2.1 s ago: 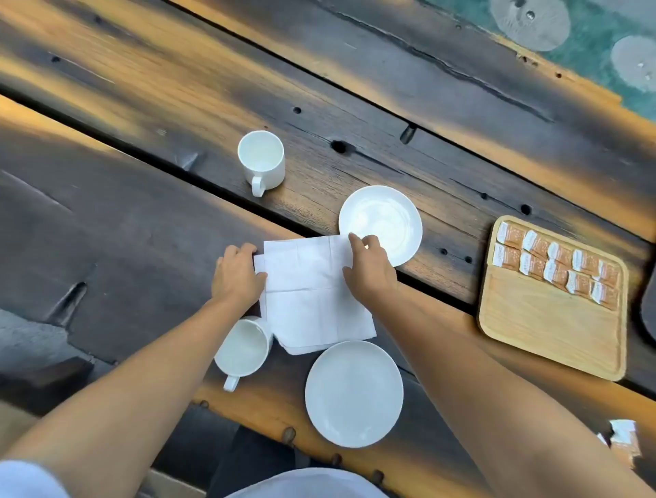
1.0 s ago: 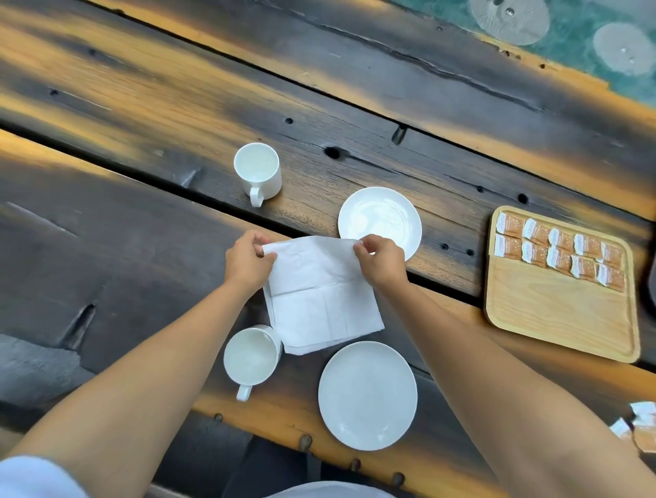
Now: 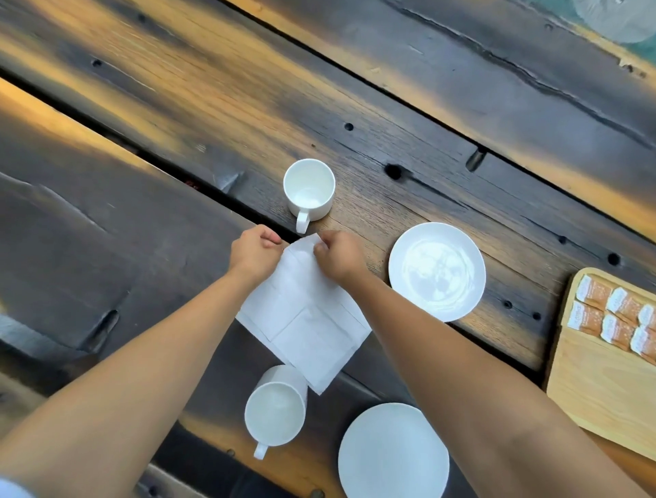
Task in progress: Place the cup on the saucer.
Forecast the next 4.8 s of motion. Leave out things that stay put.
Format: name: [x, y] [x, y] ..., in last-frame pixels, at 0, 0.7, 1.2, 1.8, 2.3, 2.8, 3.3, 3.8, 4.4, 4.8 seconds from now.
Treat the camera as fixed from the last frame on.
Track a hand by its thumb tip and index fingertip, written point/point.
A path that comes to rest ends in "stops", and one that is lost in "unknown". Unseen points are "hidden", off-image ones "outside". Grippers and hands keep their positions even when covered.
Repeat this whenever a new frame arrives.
white mug: [310, 191] [310, 191] [310, 187] [465, 202] [472, 257] [453, 265] stops
white saucer: [394, 458] [394, 458] [394, 458] [394, 458] [394, 458] [394, 458] [394, 458] [394, 458] [395, 467] [367, 459]
left hand: [276, 244]/[280, 242] [268, 239]/[268, 222] [298, 216]/[301, 174] [436, 232]/[454, 185] [444, 279]/[463, 239] [430, 291]/[442, 249] [409, 296]/[412, 256] [306, 337]/[329, 335] [273, 384]/[283, 381] [270, 395]/[280, 393]
right hand: [324, 246]/[328, 256] [341, 237]/[340, 226] [299, 214]/[314, 170] [450, 235]/[480, 189] [460, 287]/[479, 248] [445, 296]/[464, 255] [460, 308]/[486, 275] [383, 395]/[385, 375] [354, 464]/[364, 429] [330, 450]/[340, 407]

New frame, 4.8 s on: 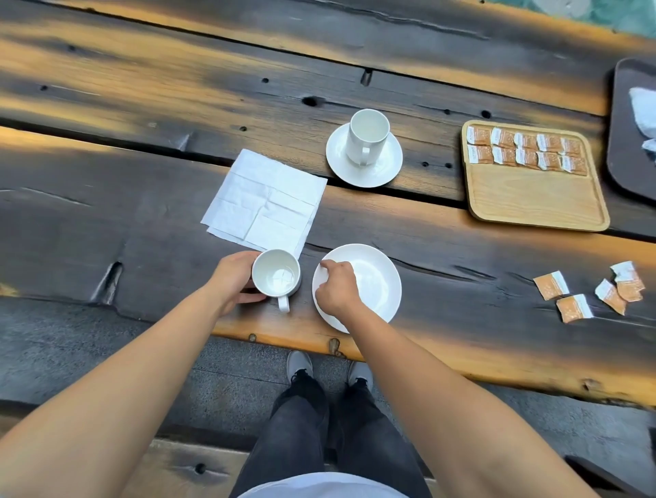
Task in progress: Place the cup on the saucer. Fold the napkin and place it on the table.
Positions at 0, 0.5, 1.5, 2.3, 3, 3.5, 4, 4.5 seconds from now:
white mug: [277, 275] [276, 274] [359, 264] [354, 285] [347, 286] stops
white saucer: [357, 289] [343, 291] stops
left hand: [264, 259]/[272, 259] [266, 259]/[274, 259] [347, 247]/[360, 247] [346, 264]/[355, 265] [330, 247]/[333, 249] [275, 217]/[281, 220] [238, 168]/[243, 165] [239, 164]/[235, 160]
right hand: [325, 288]/[325, 264] [292, 295]/[291, 259] [361, 288]/[366, 251] [360, 308]/[359, 282] [390, 286]/[388, 258] [341, 220]/[341, 216] [301, 183]/[314, 179] [309, 185]/[313, 176]

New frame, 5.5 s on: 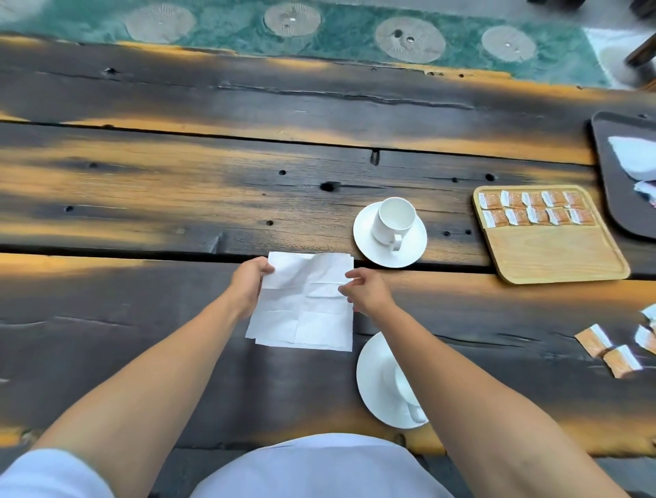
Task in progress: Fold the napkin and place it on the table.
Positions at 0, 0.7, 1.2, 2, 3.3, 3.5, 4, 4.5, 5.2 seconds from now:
white paper napkin: [303, 299] [298, 311] [313, 304] [304, 307] [308, 295] [326, 307] [324, 302] [310, 285] [311, 278]
left hand: [272, 274]/[262, 268] [261, 281]/[285, 275] [274, 258]/[291, 275] [278, 288]/[280, 282] [275, 294]/[276, 268] [281, 291]/[268, 248] [308, 284]/[322, 246] [274, 253]/[271, 253] [270, 291]/[281, 285]
right hand: [340, 289]/[345, 278] [331, 296]/[331, 282] [344, 278]/[343, 274] [340, 302]/[353, 258] [349, 276]/[347, 265] [347, 280]/[331, 258] [327, 281]/[313, 243] [357, 252]/[346, 255] [358, 279]/[349, 278]

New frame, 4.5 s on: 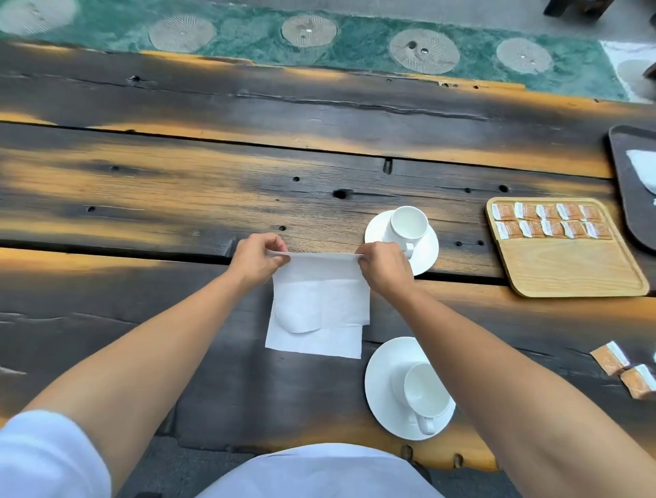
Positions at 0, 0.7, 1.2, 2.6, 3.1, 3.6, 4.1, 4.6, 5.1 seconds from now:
white paper napkin: [321, 291] [322, 286] [325, 286] [311, 316] [317, 323] [358, 314] [431, 315] [472, 278] [462, 253]
left hand: [287, 257]/[284, 258] [281, 295]/[292, 290] [295, 276]/[294, 258] [294, 310]/[308, 329] [306, 324]/[313, 321] [348, 288]/[352, 292] [426, 285]/[421, 302] [464, 271]/[458, 273] [458, 246]/[450, 250]
right hand: [368, 259]/[357, 262] [369, 287]/[360, 285] [362, 277]/[358, 266] [311, 314]/[308, 315] [323, 316]/[329, 302] [372, 299]/[367, 294] [457, 288]/[452, 300] [502, 279]/[506, 274] [492, 253]/[488, 246]

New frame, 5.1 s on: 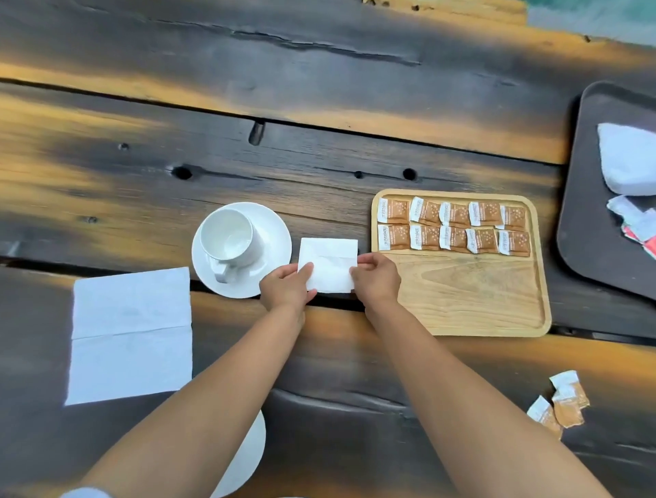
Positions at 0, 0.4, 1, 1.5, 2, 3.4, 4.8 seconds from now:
white paper napkin: [131, 334] [131, 334] [131, 334] [137, 333] [145, 333] [115, 344] [89, 342]
left hand: [311, 262]/[302, 266] [300, 297]/[299, 272] [156, 335]/[167, 327] [65, 304]/[67, 293] [88, 337]/[88, 306] [31, 312]/[39, 321] [97, 399]/[98, 376]
right hand: [358, 273]/[354, 262] [352, 292]/[343, 279] [212, 344]/[218, 331] [153, 297]/[162, 270] [152, 323]/[162, 308] [163, 331]/[165, 324] [64, 337]/[85, 319]

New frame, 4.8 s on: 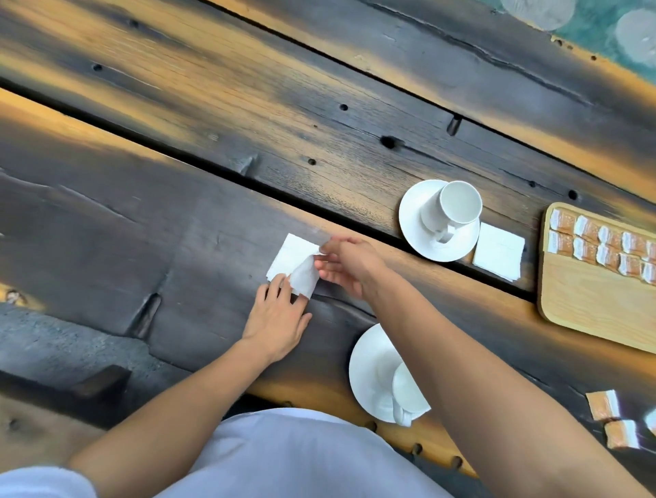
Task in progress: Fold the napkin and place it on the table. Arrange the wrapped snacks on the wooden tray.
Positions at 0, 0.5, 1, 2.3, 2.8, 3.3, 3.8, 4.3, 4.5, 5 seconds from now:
white paper napkin: [296, 265] [288, 258] [296, 261] [303, 325] [306, 360] [310, 353] [312, 346] [320, 380] stops
left hand: [308, 314]/[299, 296] [288, 317]/[279, 300] [293, 295]/[294, 292] [292, 301]/[287, 312] [300, 331]/[295, 332] [311, 379]/[307, 340] [317, 371]/[313, 332] [384, 366]/[377, 367] [444, 382]/[436, 370] [535, 427]/[519, 413]
right hand: [321, 252]/[329, 242] [308, 251]/[316, 233] [324, 277]/[318, 269] [315, 337]/[317, 330] [313, 391]/[324, 385] [324, 422]/[318, 375] [325, 420]/[327, 368] [407, 417]/[395, 409] [470, 426]/[458, 414] [579, 457]/[567, 449]

